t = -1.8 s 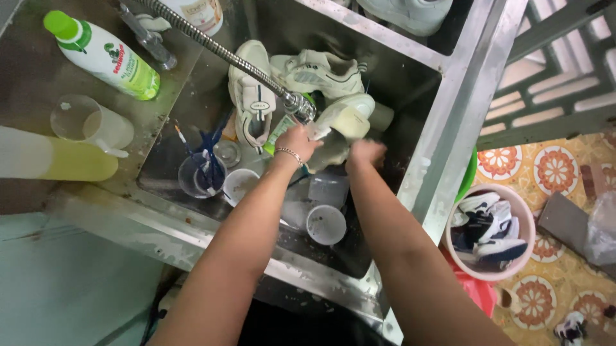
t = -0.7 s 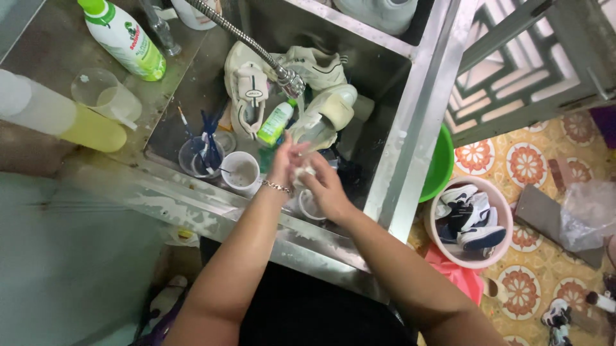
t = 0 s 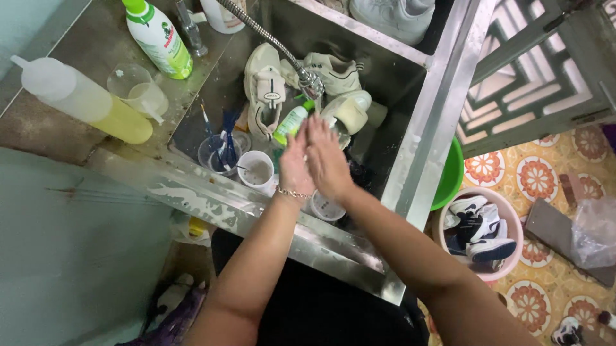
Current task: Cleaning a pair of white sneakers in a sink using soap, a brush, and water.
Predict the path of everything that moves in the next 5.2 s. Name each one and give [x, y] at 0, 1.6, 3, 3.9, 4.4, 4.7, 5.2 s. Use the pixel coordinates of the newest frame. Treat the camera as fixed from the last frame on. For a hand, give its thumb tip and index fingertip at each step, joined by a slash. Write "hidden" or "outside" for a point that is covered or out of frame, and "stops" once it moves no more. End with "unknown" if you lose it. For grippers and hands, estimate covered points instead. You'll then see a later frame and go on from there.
left hand: [288, 129]/[313, 119] [344, 164]/[336, 134] [279, 143]/[306, 135] [298, 143]/[292, 122] [282, 118]/[301, 119] [299, 104]/[309, 110] [289, 96]/[306, 104]
right hand: [306, 147]/[308, 115] [289, 144]/[292, 106] [292, 174]/[287, 140] [291, 137]/[286, 108] [309, 117]/[306, 108] [314, 88]/[309, 100] [316, 104]/[310, 102]

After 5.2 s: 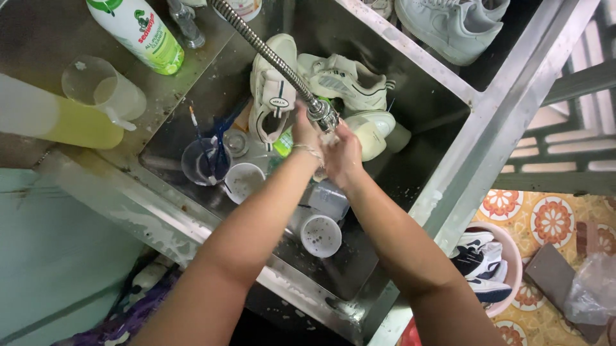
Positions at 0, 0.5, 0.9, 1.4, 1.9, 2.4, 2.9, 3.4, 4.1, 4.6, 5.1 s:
bunch of white shoelaces: [327, 139] [361, 133] [359, 140] [338, 137] [349, 132] [359, 124] [330, 126] [335, 130] hidden hidden hidden
left hand: [304, 103]/[323, 114] [308, 118]/[323, 122] [325, 121]/[355, 110] [323, 127]/[327, 127] [332, 116]/[361, 99] [344, 111]/[352, 92] [309, 111]/[332, 94] [329, 122]/[328, 121] [334, 123]/[340, 122] [343, 122]/[345, 117] [326, 131]/[340, 105]
right hand: [333, 121]/[327, 116] [392, 107]/[365, 128] [427, 131]/[394, 92] [420, 111]/[393, 94] [388, 117]/[387, 105] [373, 118]/[374, 108] [346, 130]/[347, 113] [364, 116]/[376, 105] [347, 104]/[332, 110] [333, 114]/[322, 109] [342, 107]/[337, 92]

